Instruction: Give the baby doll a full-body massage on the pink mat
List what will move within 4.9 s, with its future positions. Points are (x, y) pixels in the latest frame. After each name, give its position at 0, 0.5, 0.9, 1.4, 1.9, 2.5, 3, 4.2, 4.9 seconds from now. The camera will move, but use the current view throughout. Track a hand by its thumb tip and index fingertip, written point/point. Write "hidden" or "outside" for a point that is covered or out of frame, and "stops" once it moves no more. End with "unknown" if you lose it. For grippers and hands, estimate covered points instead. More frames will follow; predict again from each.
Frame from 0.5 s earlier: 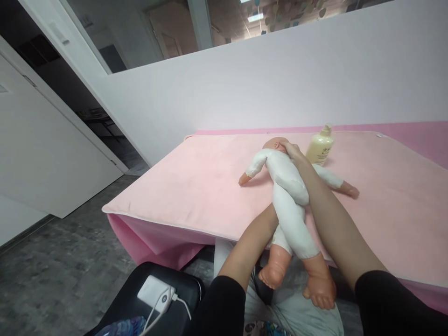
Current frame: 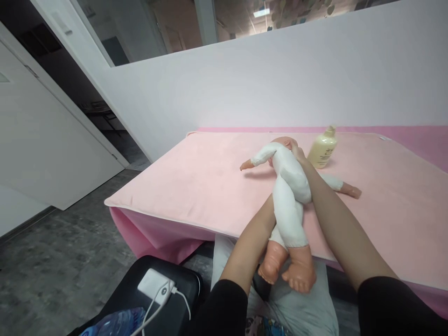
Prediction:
baby doll in white outfit: hidden (286, 180) (281, 186) (275, 186) (275, 185) (278, 185) (282, 182) (278, 175) (278, 172)

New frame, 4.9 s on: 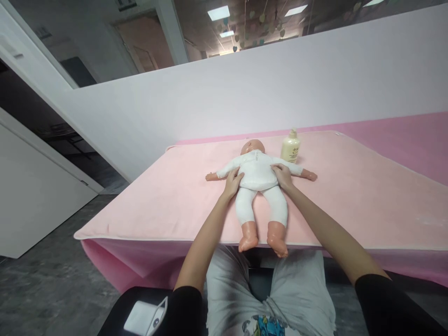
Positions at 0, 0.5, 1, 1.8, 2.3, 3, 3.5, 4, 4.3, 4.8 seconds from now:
left hand: (243, 173)/(242, 167) (245, 173)/(248, 175) (245, 170)/(248, 172) (255, 179)/(255, 174) (255, 178)/(256, 177) (253, 167)/(257, 163) (253, 173)/(257, 168) (251, 174)/(258, 171) (255, 173)/(260, 174) (253, 165)/(256, 158)
right hand: (273, 167)/(271, 167) (255, 180)/(258, 176) (264, 181)/(264, 181) (262, 163)/(261, 170) (261, 175)/(258, 168) (259, 174)/(261, 171) (259, 173)/(261, 170) (261, 169)/(260, 163) stops

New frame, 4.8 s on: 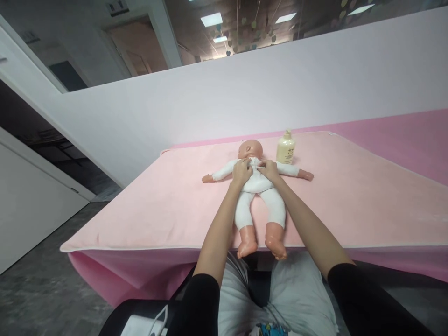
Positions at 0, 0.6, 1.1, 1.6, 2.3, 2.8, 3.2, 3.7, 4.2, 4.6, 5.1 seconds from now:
left hand: (249, 167)/(252, 159) (247, 166)/(250, 164) (247, 167)/(250, 164) (245, 167)/(245, 164) (235, 172)/(237, 169) (240, 171)/(243, 164) (238, 173)/(246, 168) (239, 171)/(242, 167) stops
right hand: (258, 168)/(257, 167) (258, 164)/(256, 160) (257, 164)/(257, 161) (256, 162)/(258, 161) (265, 161)/(262, 161) stops

